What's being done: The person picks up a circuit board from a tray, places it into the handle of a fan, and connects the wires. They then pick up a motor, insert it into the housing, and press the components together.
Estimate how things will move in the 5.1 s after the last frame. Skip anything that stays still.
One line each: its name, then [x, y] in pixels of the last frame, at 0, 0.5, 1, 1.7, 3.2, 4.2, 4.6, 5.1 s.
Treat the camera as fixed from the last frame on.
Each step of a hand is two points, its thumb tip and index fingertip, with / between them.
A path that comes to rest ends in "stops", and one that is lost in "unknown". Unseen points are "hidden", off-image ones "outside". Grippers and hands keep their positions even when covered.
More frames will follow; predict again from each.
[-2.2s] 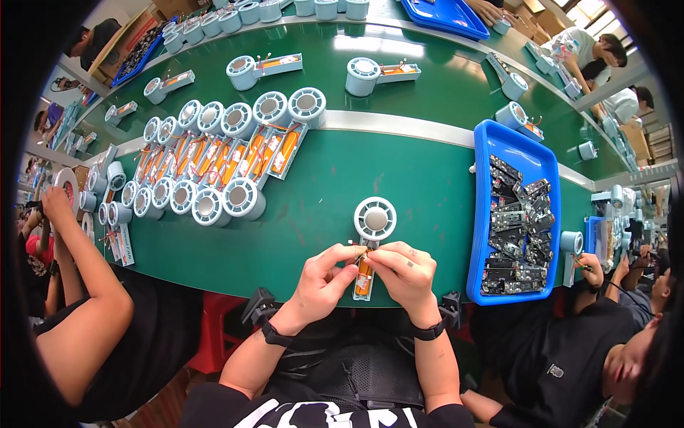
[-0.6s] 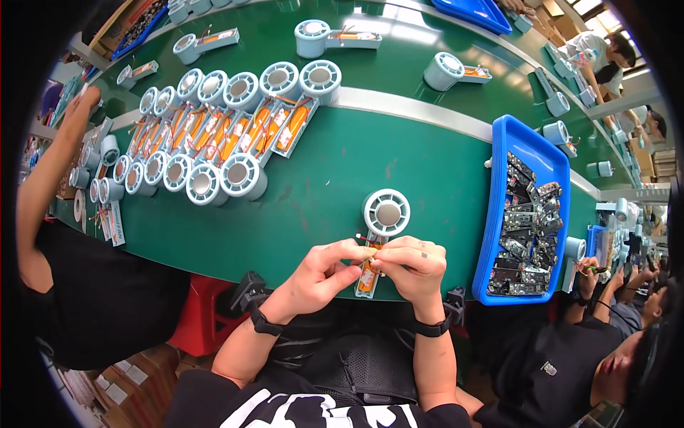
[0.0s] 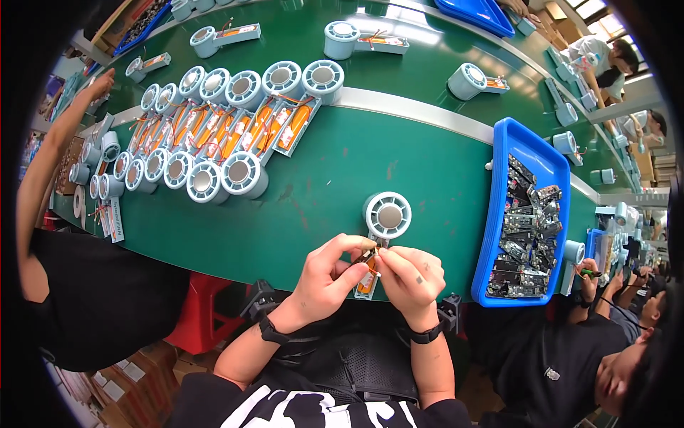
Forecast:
small black circuit board: [366, 257] [376, 270] [398, 270] [395, 264] [392, 266] [397, 263] stops
left hand: [362, 265]/[368, 244] [358, 280]/[367, 258] [372, 267]/[380, 257] [382, 260]/[388, 256] [380, 263]/[382, 257] [377, 249]/[380, 245] [378, 253]/[373, 250] [380, 252]/[371, 253]
right hand: [376, 253]/[382, 250] [390, 275]/[401, 252] [390, 272]/[401, 253] [383, 275]/[396, 254] [391, 273]/[395, 262] [386, 266]/[404, 251] [384, 267]/[397, 255] [387, 267]/[397, 253]

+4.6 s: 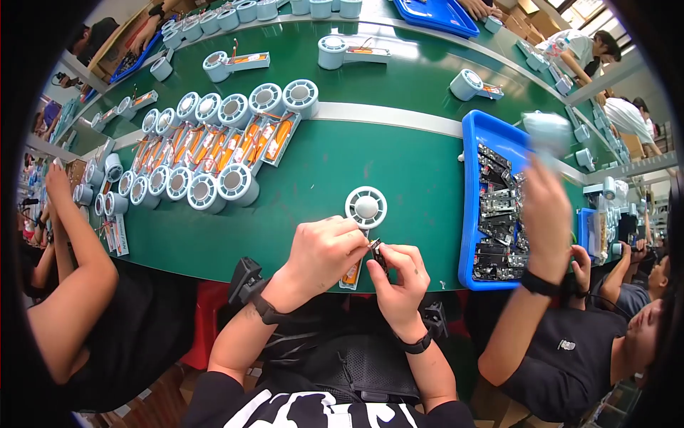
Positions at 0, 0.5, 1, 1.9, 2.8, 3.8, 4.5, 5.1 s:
small black circuit board: [379, 257] [379, 252] [375, 253] [378, 247] hidden [376, 248] [376, 251] [371, 244]
right hand: [372, 262]/[381, 248] [373, 261]/[381, 246] [370, 260]/[378, 245] [374, 257]/[381, 241] [320, 264]/[334, 257] [374, 261]/[379, 245] [378, 263]/[377, 246] [372, 256]/[373, 236]

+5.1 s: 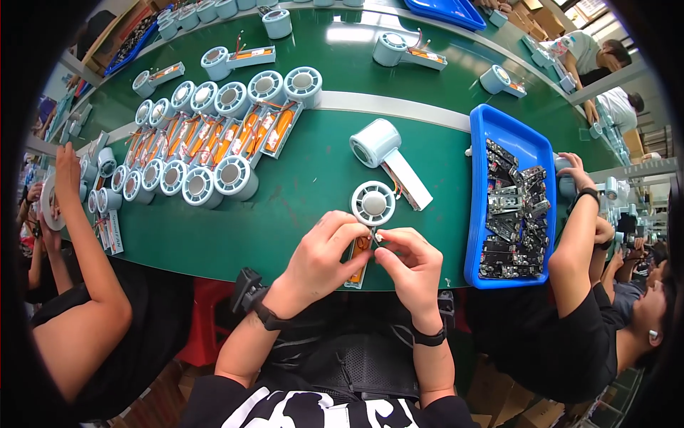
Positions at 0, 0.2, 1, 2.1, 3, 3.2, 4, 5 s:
left hand: [367, 244]/[369, 228] [360, 246]/[359, 234] [357, 247]/[365, 228] [358, 250]/[366, 220] [337, 251]/[359, 217] [336, 250]/[357, 218] [339, 240]/[357, 224] [355, 263]/[356, 247]
right hand: [376, 252]/[377, 231] [376, 252]/[378, 231] [376, 250]/[381, 236] [381, 249]/[383, 234] [387, 243]/[384, 230] [388, 239]/[381, 230] [381, 250]/[378, 236] [370, 238]/[374, 221]

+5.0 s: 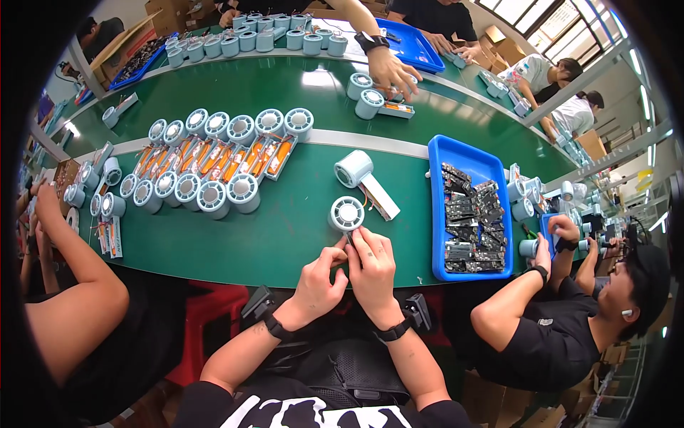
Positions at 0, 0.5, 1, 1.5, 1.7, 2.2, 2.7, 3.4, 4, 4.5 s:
light blue handheld fan with open handle: [347, 227] [349, 224] [397, 117] [394, 91] [403, 89] [415, 99] hidden hidden hidden hidden
light blue handheld fan with lettering: [366, 182] [366, 182] [366, 182] [366, 182] [366, 182] [355, 173] [334, 177] stops
left hand: [341, 269]/[341, 254] [337, 269]/[337, 256] [295, 253]/[291, 237] [304, 255]/[299, 242] [301, 252]/[296, 239] [303, 249]/[297, 239] [295, 235]/[290, 227] [302, 299]/[301, 294] [298, 301]/[293, 291] [293, 323]/[290, 316]
right hand: [352, 246]/[355, 230] [357, 258]/[360, 231] [396, 155]/[406, 128] [394, 112]/[399, 96] [396, 106]/[406, 92] [340, 175]/[361, 148] [360, 159]/[365, 157] [374, 380]/[374, 373] [369, 335]/[375, 325] [368, 338]/[372, 334]

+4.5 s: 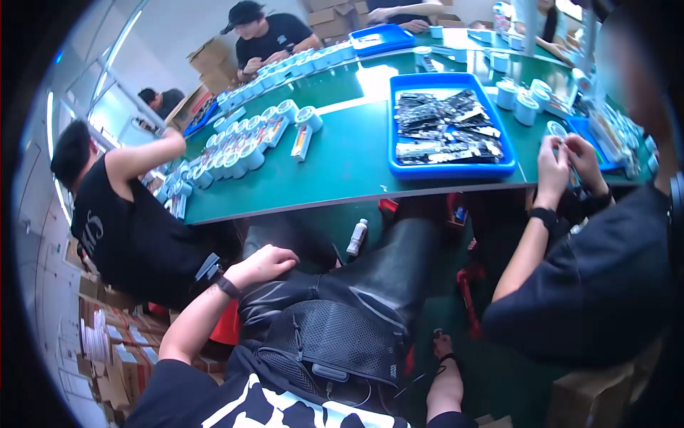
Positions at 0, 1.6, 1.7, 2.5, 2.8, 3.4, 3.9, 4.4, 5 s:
left hand: [294, 262]/[298, 261] [337, 265]/[340, 265] [337, 266]/[340, 265] [320, 264]/[322, 262] [321, 265]/[323, 262] [331, 255]/[337, 250] [407, 264]/[406, 259] [275, 195]/[273, 200] [270, 194]/[267, 201]
right hand: [434, 338]/[439, 335] [421, 353]/[427, 356] [422, 355]/[427, 359] [427, 338]/[434, 341] [421, 338]/[428, 341] [425, 343]/[431, 347] [435, 338]/[441, 341] [435, 347]/[438, 346] [465, 378]/[466, 377]

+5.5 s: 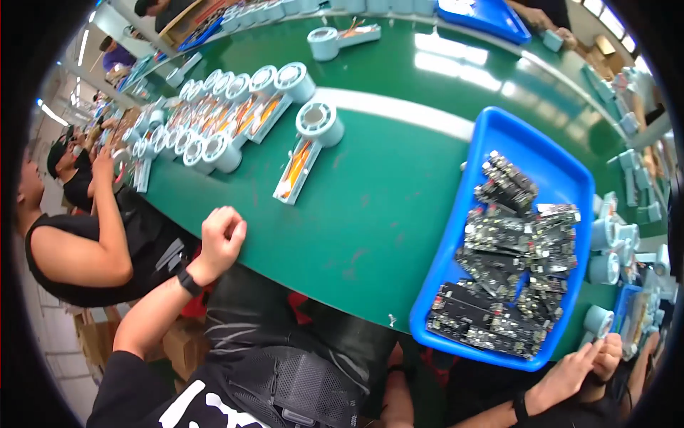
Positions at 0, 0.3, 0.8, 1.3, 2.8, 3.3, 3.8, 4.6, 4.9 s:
light blue handheld fan with lettering: [308, 147] [308, 147] [312, 145] [317, 144] [273, 139] [271, 92] [271, 81] [256, 145] [256, 145]
light blue handheld fan with orange battery: [338, 41] [338, 41] [338, 41] [382, 41] [360, 251] [342, 184] [336, 173] [342, 225] [349, 235]
left hand: [243, 224]/[235, 228] [283, 196]/[264, 202] [321, 191]/[301, 197] [329, 192]/[309, 198] [269, 144]/[274, 108] [264, 100]/[269, 75] [261, 88]/[265, 69] [308, 196]/[306, 193] [291, 219]/[281, 225]
right hand: [393, 359]/[394, 357] [395, 344]/[395, 343] [326, 82]/[344, 62] [371, 65]/[370, 35] [320, 277]/[316, 255] [288, 218]/[289, 199] [282, 213]/[281, 199] [321, 283]/[308, 254] [463, 317]/[474, 303]

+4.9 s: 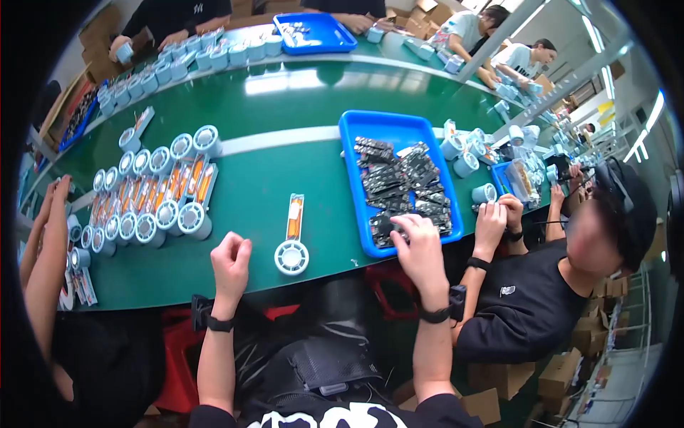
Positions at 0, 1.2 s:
small black circuit board: [395, 227] [396, 252]
left hand: [248, 251]/[241, 261] [271, 250]/[274, 220]

